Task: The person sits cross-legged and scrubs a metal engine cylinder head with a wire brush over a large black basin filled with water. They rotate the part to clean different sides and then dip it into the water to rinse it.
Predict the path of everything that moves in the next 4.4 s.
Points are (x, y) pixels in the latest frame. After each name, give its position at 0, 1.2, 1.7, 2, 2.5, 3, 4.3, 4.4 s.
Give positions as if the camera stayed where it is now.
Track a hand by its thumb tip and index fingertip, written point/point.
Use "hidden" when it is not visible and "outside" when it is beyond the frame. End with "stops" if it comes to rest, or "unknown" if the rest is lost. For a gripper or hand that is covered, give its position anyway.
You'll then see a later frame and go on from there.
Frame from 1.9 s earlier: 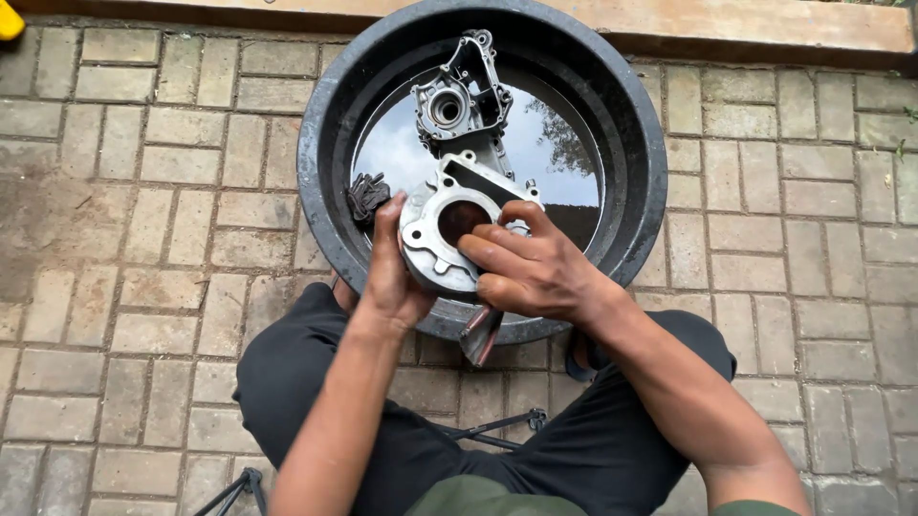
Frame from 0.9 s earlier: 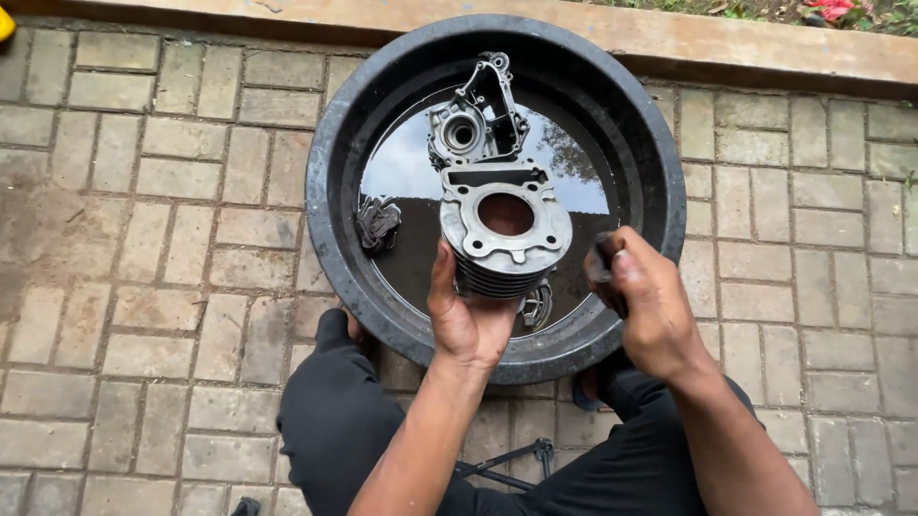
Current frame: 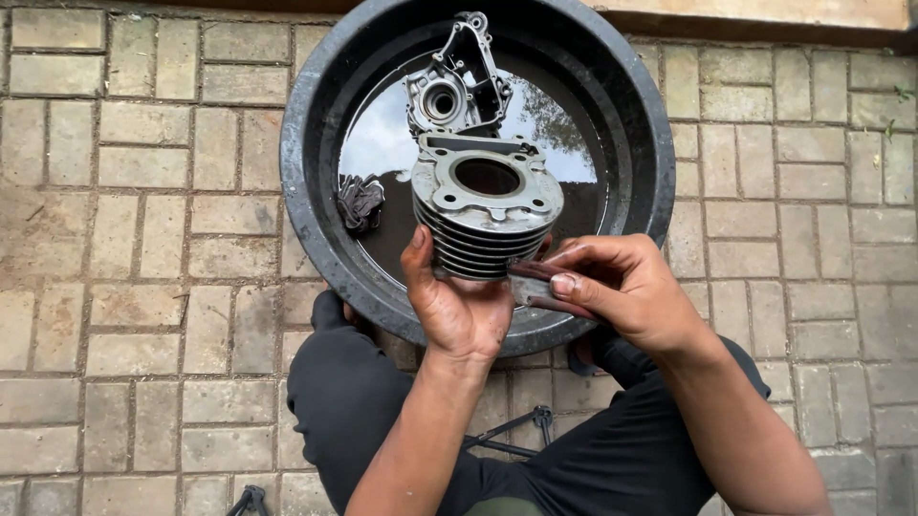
finned metal engine cylinder: (485, 201) (495, 202) (495, 203) (499, 203) (520, 201) (546, 243) (515, 168) (513, 155)
folded grey-red sandpaper: (545, 287) (579, 283) (584, 272) (562, 291) (581, 282) (596, 334) (576, 223) (570, 219)
left hand: (423, 214)/(439, 188) (435, 252)/(413, 188) (437, 245)/(419, 187) (446, 249)/(422, 192) (466, 231)/(454, 173) (496, 242)/(495, 196) (459, 155)/(521, 125) (450, 145)/(509, 113)
right hand: (550, 283)/(540, 278) (573, 262)/(577, 288) (586, 260)/(585, 269) (562, 265)/(563, 271) (574, 259)/(580, 270) (595, 266)/(577, 268) (597, 172)/(584, 185) (591, 183)/(580, 182)

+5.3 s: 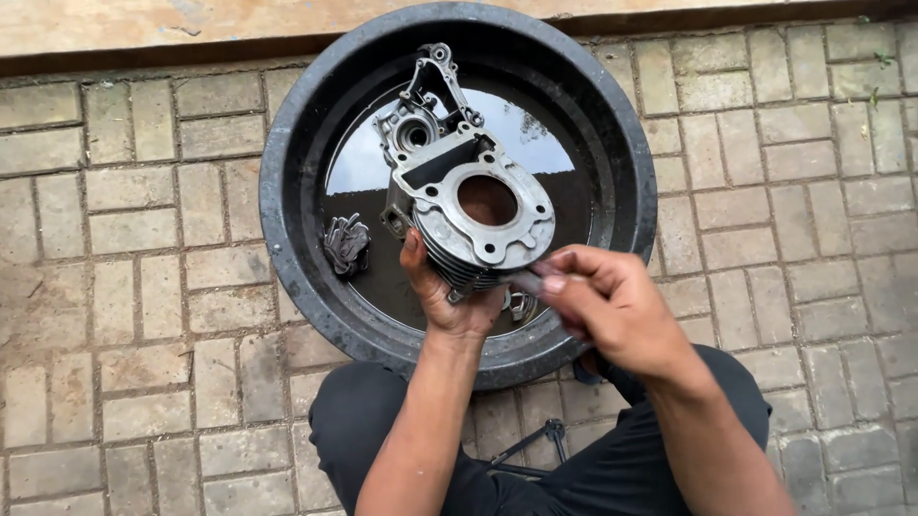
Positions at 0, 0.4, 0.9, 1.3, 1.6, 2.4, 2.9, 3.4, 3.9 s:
folded grey-red sandpaper: (536, 281) (568, 282) (555, 281) (563, 288) (562, 292) (560, 296) (555, 318) (560, 317) (548, 316)
left hand: (411, 223)/(446, 180) (426, 222)/(462, 178) (417, 228)/(451, 178) (424, 228)/(467, 183) (417, 228)/(460, 180) (434, 240)/(462, 191) (426, 250)/(451, 197) (410, 244)/(440, 185) (417, 247)/(437, 195)
right hand: (545, 281)/(539, 293) (560, 260)/(575, 297) (556, 268)/(570, 301) (563, 273)/(584, 306) (558, 277)/(574, 310) (554, 280)/(573, 313) (550, 302)/(554, 323) (549, 289)/(549, 318) (540, 294)/(544, 327)

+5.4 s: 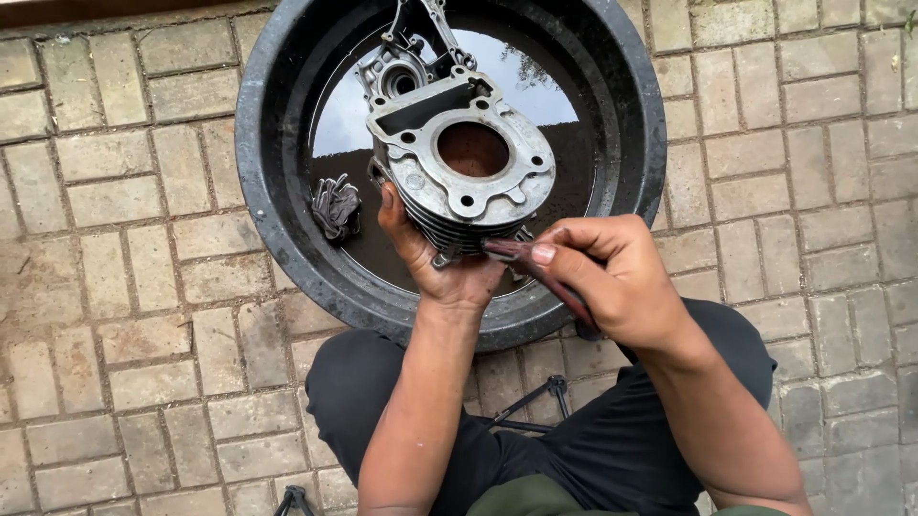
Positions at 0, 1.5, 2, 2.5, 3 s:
finned metal engine cylinder: (462, 165) (468, 173) (474, 173) (466, 175) (480, 178)
folded grey-red sandpaper: (542, 272) (555, 259) (556, 272) (571, 259) (568, 272)
left hand: (380, 174)/(431, 131) (395, 189)/(436, 132) (409, 190)/(447, 134) (386, 188)/(433, 133) (406, 195)/(468, 143)
right hand: (531, 245)/(539, 289) (562, 220)/(560, 242) (553, 227)/(555, 250) (570, 217)/(562, 231) (566, 236)/(576, 249)

